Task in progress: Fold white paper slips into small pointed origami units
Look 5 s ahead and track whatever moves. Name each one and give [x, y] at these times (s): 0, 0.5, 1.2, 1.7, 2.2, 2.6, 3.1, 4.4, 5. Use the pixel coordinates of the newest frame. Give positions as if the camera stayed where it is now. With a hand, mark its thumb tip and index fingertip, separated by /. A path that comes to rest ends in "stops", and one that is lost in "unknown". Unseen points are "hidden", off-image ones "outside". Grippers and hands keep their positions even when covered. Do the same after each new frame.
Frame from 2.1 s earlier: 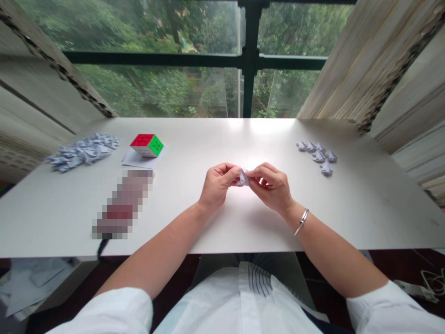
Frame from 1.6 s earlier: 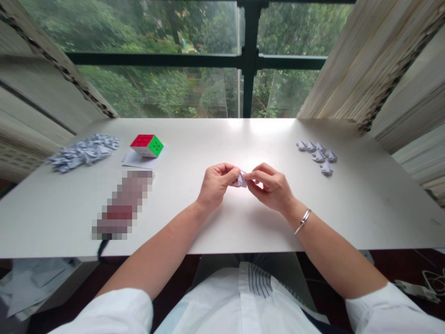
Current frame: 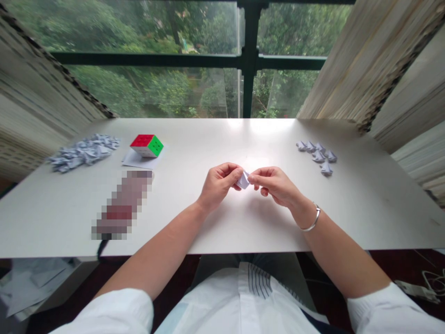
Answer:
small folded white origami unit: [243, 180] [242, 181] [244, 181] [242, 181] [249, 168] [248, 168] [248, 169] [249, 176] [251, 182]
left hand: [244, 170]/[243, 174] [246, 172]/[244, 176] [247, 172]/[246, 176] [246, 171]/[243, 176] [247, 175]/[242, 166] [248, 173]/[244, 171] [247, 174]/[244, 171] [249, 178]/[247, 177] [251, 178]/[250, 175]
right hand: [247, 179]/[250, 183] [245, 182]/[249, 185] [245, 179]/[250, 184] [245, 182]/[249, 186] [250, 172]/[255, 177] [249, 172]/[254, 177] [254, 169]/[253, 160] [251, 175]/[252, 176] [252, 173]/[257, 180]

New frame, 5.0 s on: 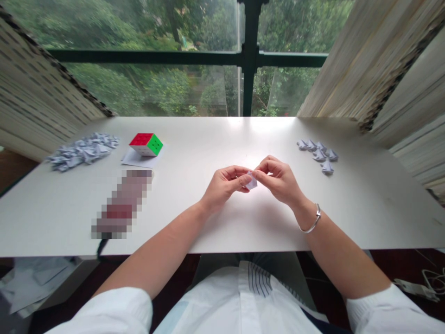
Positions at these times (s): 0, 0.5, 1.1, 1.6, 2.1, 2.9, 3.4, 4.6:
small folded white origami unit: [251, 181] [247, 180] [246, 177] [239, 168] stops
left hand: [251, 178]/[250, 174] [250, 177]/[245, 178] [249, 175]/[245, 175] [241, 165]/[235, 166] [243, 169]/[235, 167] [244, 169]/[234, 167] [245, 170]/[234, 167] [245, 173]/[237, 164]
right hand: [252, 173]/[258, 179] [251, 171]/[254, 174] [246, 176]/[252, 181] [243, 176]/[248, 181] [244, 172]/[250, 178] [246, 173]/[247, 176] [245, 177]/[246, 178] [247, 177]/[245, 180]

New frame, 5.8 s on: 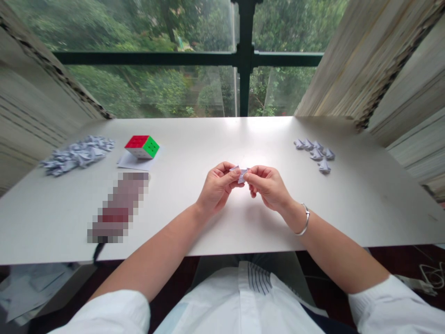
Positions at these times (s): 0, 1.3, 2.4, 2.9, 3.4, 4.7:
small folded white origami unit: [240, 174] [238, 171] [243, 172] [239, 171] [242, 167] [304, 158]
left hand: [242, 171]/[237, 172] [236, 168]/[239, 169] [239, 167]/[241, 169] [236, 164]/[236, 169] [229, 158]/[236, 163] [239, 171]/[239, 169]
right hand: [242, 174]/[247, 180] [243, 174]/[244, 177] [245, 169]/[249, 178] [240, 180]/[244, 168] [241, 177]/[248, 168] [255, 177]/[253, 177]

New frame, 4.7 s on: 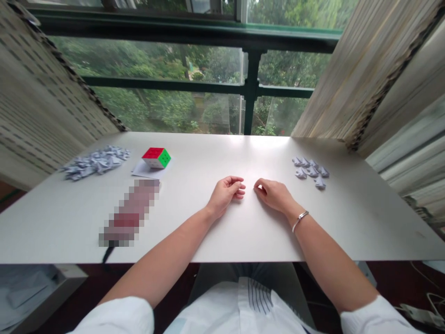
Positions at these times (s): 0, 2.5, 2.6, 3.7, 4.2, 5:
white paper slip: hidden [91, 132] [98, 127] [212, 159] [262, 173] [254, 181]
Rubik's cube: [156, 158] [156, 158] [152, 160] [134, 161] stops
left hand: [243, 183]/[243, 181] [112, 150]/[97, 139] [150, 151]/[111, 137] unknown
right hand: [257, 190]/[255, 189] [258, 188]/[257, 188] [258, 188]/[257, 188] [257, 185]/[255, 186] [266, 173]/[263, 174] [269, 183]/[259, 176]

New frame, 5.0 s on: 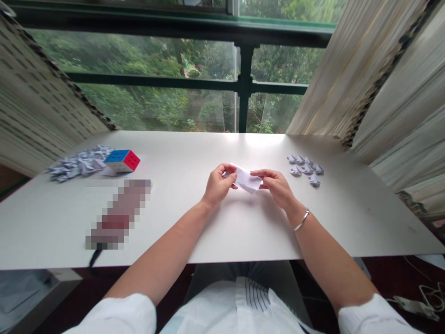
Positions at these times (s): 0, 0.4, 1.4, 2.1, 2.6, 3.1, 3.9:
white paper slip: [247, 180] [249, 182] [246, 190] [245, 192] [247, 192] [245, 194] [241, 198]
left hand: [240, 176]/[237, 172] [244, 178]/[237, 165] [244, 175]/[244, 172] [244, 175]/[243, 176] [246, 177]/[243, 178] stops
right hand: [261, 181]/[252, 175] [250, 178]/[253, 179] [250, 177]/[250, 180] [252, 176]/[251, 179] [253, 175]/[252, 179] [250, 177]/[249, 180] [243, 182]/[247, 189]

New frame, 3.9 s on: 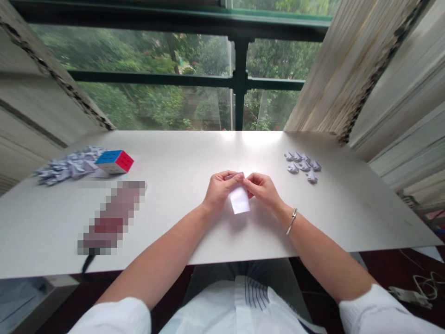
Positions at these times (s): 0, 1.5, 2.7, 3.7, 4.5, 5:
white paper slip: [239, 197] [243, 176] [246, 174] [244, 184] [239, 184] [228, 174]
left hand: [245, 176]/[242, 178] [243, 174]/[241, 176] [242, 174]/[239, 174] [246, 177]/[243, 179] [244, 176]/[243, 177] [232, 167]/[230, 169]
right hand: [241, 181]/[245, 187] [249, 174]/[250, 179] [250, 174]/[251, 177] [252, 171]/[254, 174] [242, 181]/[247, 187] [236, 191]/[241, 194]

